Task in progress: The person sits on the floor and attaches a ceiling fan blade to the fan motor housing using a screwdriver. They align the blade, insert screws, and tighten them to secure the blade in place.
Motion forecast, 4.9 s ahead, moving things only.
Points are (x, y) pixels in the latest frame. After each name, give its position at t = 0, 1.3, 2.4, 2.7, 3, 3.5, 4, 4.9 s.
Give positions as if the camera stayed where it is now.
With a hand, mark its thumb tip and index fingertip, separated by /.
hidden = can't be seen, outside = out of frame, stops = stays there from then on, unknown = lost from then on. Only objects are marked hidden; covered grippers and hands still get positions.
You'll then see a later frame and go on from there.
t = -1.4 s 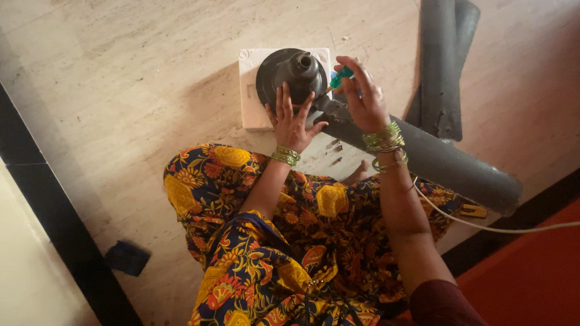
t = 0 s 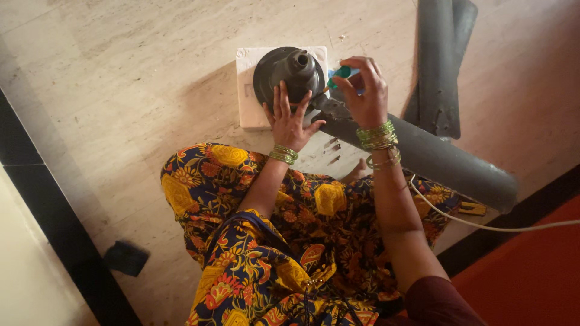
right hand: (336, 78)/(343, 62) (345, 75)/(337, 59) (342, 76)/(339, 62) (341, 76)/(342, 62) (338, 76)/(335, 67) (341, 79)/(333, 64) (334, 80)/(329, 71) (336, 79)/(334, 71)

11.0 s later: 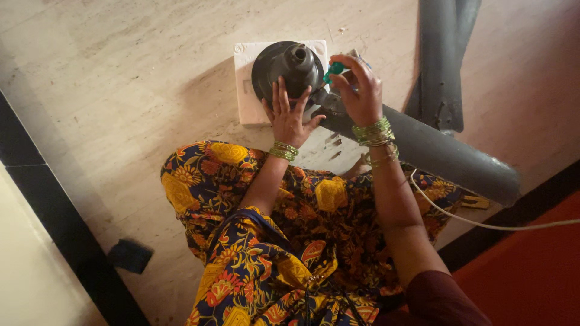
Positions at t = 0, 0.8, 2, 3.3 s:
left hand: (325, 117)/(310, 87) (323, 113)/(313, 93) (319, 114)/(314, 98) (317, 113)/(312, 99)
right hand: (332, 75)/(334, 58) (334, 74)/(337, 60) (341, 73)/(346, 60) (344, 74)/(347, 62)

